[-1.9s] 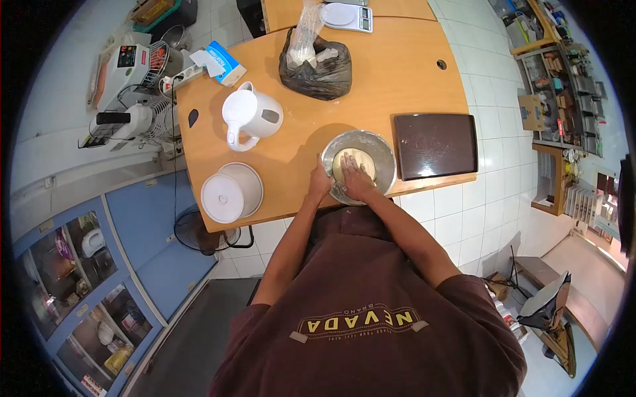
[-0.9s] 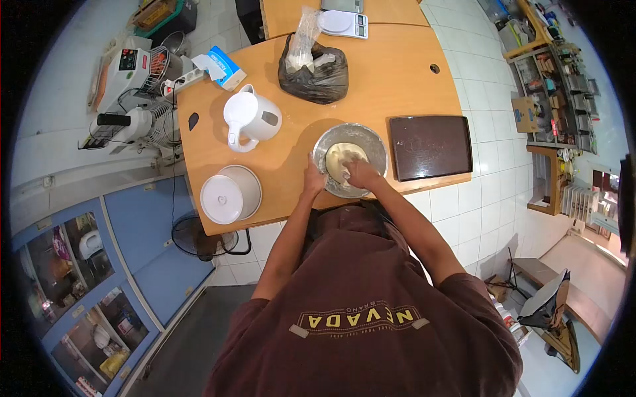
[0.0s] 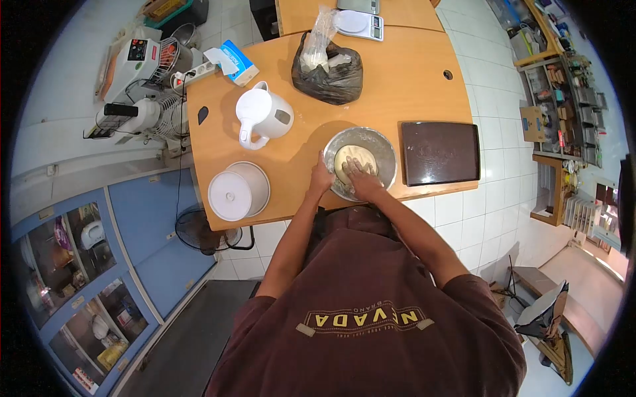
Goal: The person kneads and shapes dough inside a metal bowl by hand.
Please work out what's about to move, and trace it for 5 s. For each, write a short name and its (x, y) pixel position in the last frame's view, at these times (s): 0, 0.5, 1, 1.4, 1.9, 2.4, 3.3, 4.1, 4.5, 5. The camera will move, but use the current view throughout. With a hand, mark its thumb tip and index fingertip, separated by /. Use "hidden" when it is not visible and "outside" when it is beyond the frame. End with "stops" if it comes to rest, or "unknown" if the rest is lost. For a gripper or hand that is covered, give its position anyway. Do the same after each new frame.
pale dough ball: (355, 164) (351, 167) (351, 163) (351, 163) (351, 164) (349, 166) (351, 177) (354, 167) (360, 170) (361, 160)
right hand: (352, 187)/(344, 164) (355, 171)/(352, 158) (355, 187)/(349, 164) (345, 189)/(342, 167) (350, 186)/(343, 166) (349, 162)/(348, 140) (354, 178)/(351, 155) (361, 177)/(358, 150) (351, 197)/(348, 170) (354, 187)/(345, 163)

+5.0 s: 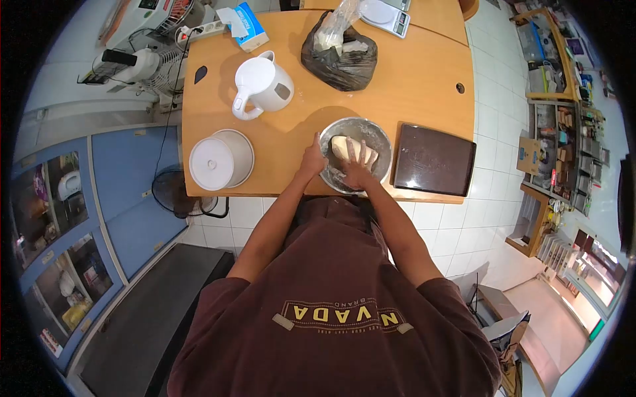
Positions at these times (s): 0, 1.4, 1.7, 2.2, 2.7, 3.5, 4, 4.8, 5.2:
right hand: (341, 177)/(336, 151) (337, 167)/(336, 138) (341, 170)/(339, 136) (353, 168)/(372, 147) (353, 167)/(365, 147) (330, 163)/(335, 142) (327, 154)/(338, 135) (346, 165)/(357, 144) (357, 169)/(372, 149)

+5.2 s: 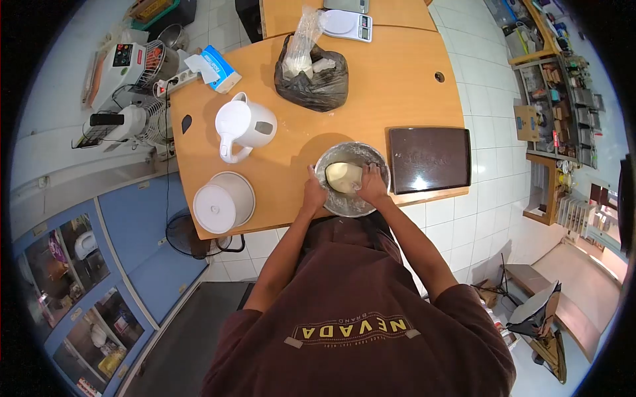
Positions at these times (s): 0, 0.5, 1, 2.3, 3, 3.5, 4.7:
metal mixing bowl: (352, 179) (349, 174) stops
right hand: (353, 186)/(364, 163) (351, 180)/(363, 168) (352, 174)/(357, 159) (352, 195)/(345, 171) (350, 163)/(347, 148) (335, 160)/(347, 151) (336, 157)/(348, 150)

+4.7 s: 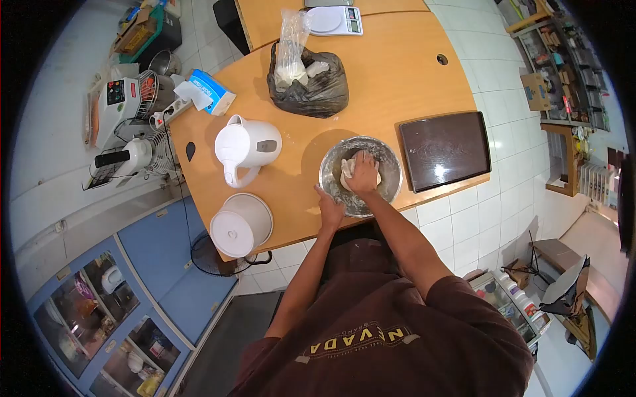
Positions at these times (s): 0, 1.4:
pale dough ball: (358, 174) (354, 189)
right hand: (347, 164)/(358, 154) (351, 196)/(352, 180)

